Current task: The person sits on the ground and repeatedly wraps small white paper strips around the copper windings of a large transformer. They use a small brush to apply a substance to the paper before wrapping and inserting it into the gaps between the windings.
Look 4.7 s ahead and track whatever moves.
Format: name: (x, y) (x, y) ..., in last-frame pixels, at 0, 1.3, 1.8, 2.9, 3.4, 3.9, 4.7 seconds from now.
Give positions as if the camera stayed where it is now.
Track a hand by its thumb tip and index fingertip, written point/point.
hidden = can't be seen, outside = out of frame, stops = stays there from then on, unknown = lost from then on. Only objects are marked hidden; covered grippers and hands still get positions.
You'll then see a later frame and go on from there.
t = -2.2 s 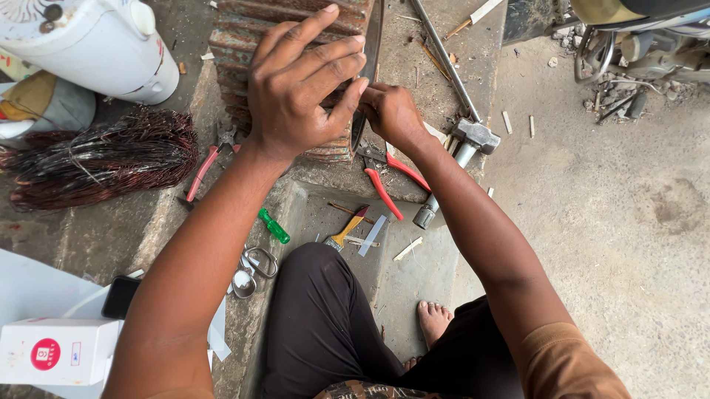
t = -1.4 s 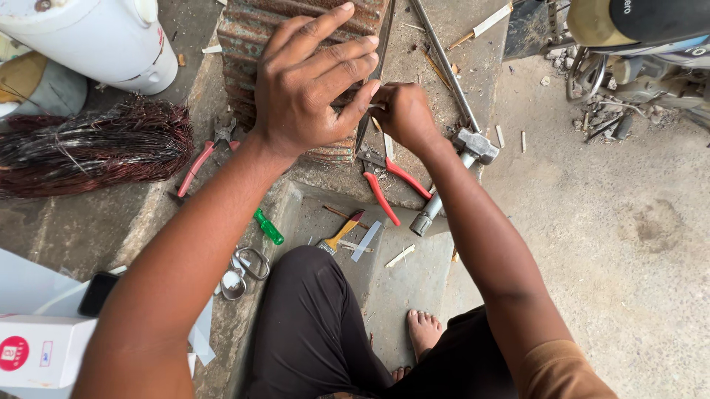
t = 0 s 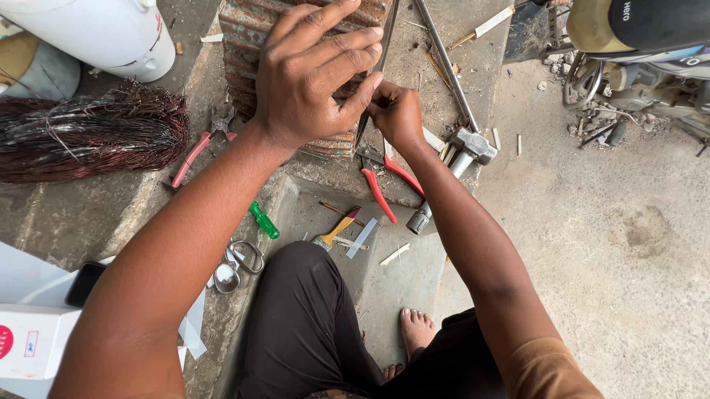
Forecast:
rusty ribbed motor stator housing: (302, 61) (305, 60) (311, 64) (343, 60) (352, 57) (341, 53) (332, 52)
left hand: (364, 70)/(370, 58) (362, 61)/(370, 55) (242, 80)/(264, 97) (318, 141)/(307, 132) (302, 101)/(297, 96) (290, 138)/(312, 122) (250, 101)/(282, 96)
right hand: (365, 102)/(367, 103) (360, 109)/(363, 104) (368, 77)/(354, 79) (440, 9)/(423, 34) (434, 39)/(412, 61) (426, 43)/(406, 82) (362, 108)/(371, 98)

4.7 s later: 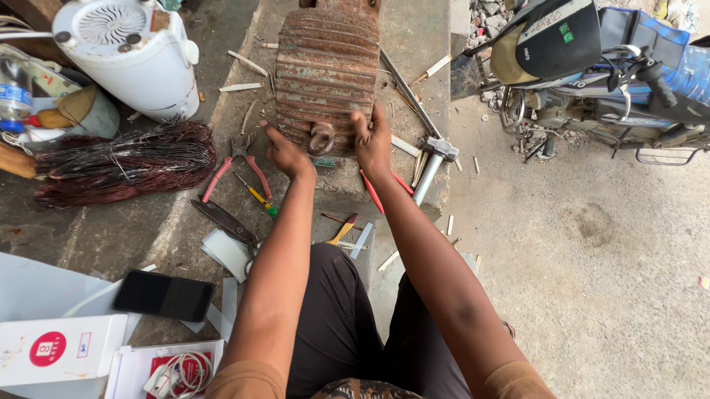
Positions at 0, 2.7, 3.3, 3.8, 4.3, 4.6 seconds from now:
rusty ribbed motor stator housing: (327, 80) (348, 61) (340, 83) (335, 82) (331, 86) (324, 101)
red-handled wire cutters: (388, 183) (388, 183) (388, 183) (388, 183) (378, 177) (371, 173)
right hand: (356, 116)/(360, 111) (330, 124)/(359, 114) (315, 171)/(335, 144) (309, 166)/(336, 145) (357, 177)/(369, 170) (353, 169)/(357, 166)

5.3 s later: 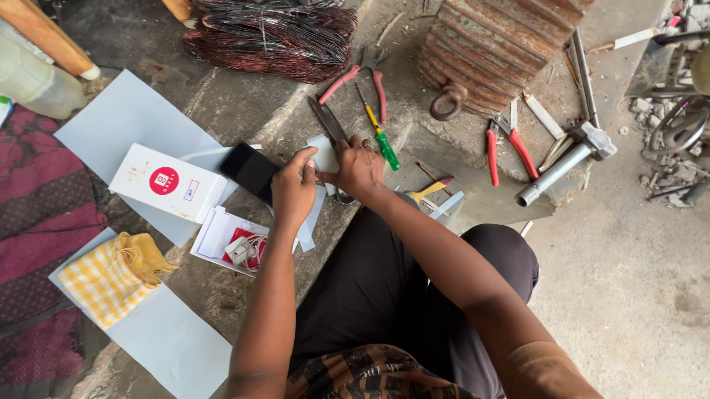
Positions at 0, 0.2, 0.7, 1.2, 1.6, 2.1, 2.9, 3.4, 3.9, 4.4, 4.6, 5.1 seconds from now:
white insulation paper strip: (323, 155) (318, 153) (325, 150) (366, 172) (394, 188) (399, 182) (389, 186) stops
left hand: (310, 159)/(312, 145) (314, 161)/(308, 143) (319, 153)/(306, 139) (361, 164)/(356, 142) (388, 153)/(392, 144) (393, 151)/(400, 144) (399, 166)/(395, 150) (398, 166)/(395, 153) (404, 170)/(401, 154) (400, 170)/(399, 162) (394, 171)/(393, 163) (403, 177)/(402, 162)
right hand: (321, 176)/(340, 151) (323, 173)/(340, 155) (344, 157)/(346, 153) (380, 151)/(378, 141) (408, 158)/(406, 151) (414, 154)/(411, 150) (410, 163)/(413, 156) (410, 168)/(413, 158) (416, 165)/(416, 159) (413, 169)/(414, 165) (408, 175)/(408, 167) (417, 172)/(418, 169)

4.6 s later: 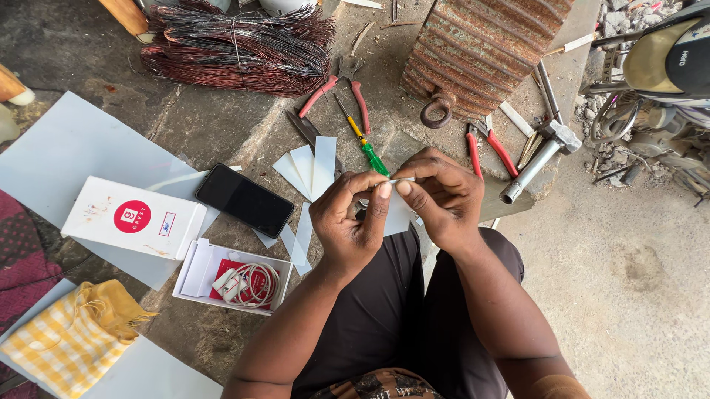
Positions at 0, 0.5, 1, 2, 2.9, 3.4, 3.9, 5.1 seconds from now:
white insulation paper strip: (396, 208) (399, 206) (400, 203) (395, 194) (388, 183) (394, 193) (391, 187) (394, 178)
left hand: (387, 186)/(384, 177) (397, 191)/(394, 176) (389, 189)/(392, 178) (388, 193)/(385, 188) (384, 183)/(382, 166) (379, 186)/(368, 179) (387, 189)/(386, 173) (385, 179)/(385, 165)
right hand: (401, 188)/(399, 180) (409, 184)/(409, 180) (405, 184)/(406, 178) (401, 188)/(409, 183) (397, 179)/(395, 175) (428, 187)/(426, 187) (397, 184)/(397, 178) (398, 174)/(399, 163)

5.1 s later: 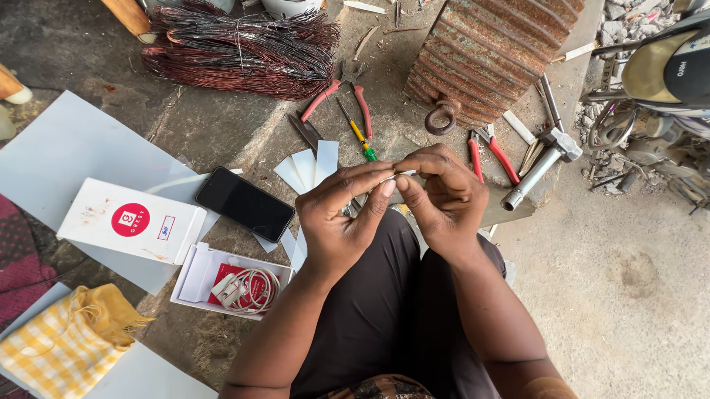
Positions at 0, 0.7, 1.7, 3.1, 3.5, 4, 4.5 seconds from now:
white insulation paper strip: (397, 184) (340, 183) (386, 173) (389, 206) (394, 212) (393, 209) (390, 204)
left hand: (389, 186)/(388, 172) (306, 176)/(305, 161) (358, 186)/(342, 151) (383, 179)/(382, 167) (389, 187)/(384, 168) (388, 187)/(383, 178) (386, 185)/(383, 176)
right hand: (401, 180)/(403, 169) (375, 204)/(375, 185) (416, 158)/(419, 142) (397, 182)/(396, 171) (400, 180)/(400, 173) (397, 188)/(398, 181) (398, 187)/(400, 175)

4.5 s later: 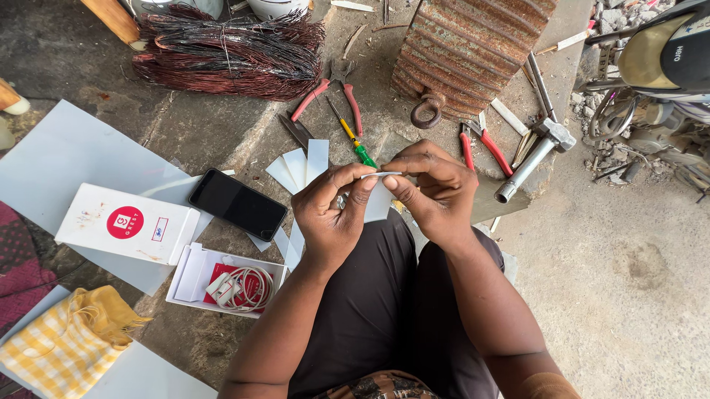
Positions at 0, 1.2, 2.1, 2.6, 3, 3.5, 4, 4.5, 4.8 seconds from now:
white insulation paper strip: (378, 197) (388, 190) (369, 200) (380, 194) (389, 204) (441, 239) (396, 204) (357, 222) (388, 207)
left hand: (373, 179)/(371, 169) (379, 186)/(376, 177) (359, 198)/(358, 190) (369, 189)/(364, 180) (381, 199)/(379, 189) (345, 192)/(343, 186) (381, 203)/(377, 193) (354, 213)/(350, 208) (371, 206)/(365, 199)
right hand: (386, 180)/(387, 169) (390, 186)/(391, 176) (416, 160)/(424, 158) (388, 188)/(387, 181) (396, 206)/(391, 197) (447, 227)/(450, 225) (400, 202)/(402, 194) (441, 171)/(442, 169) (403, 205)/(405, 193)

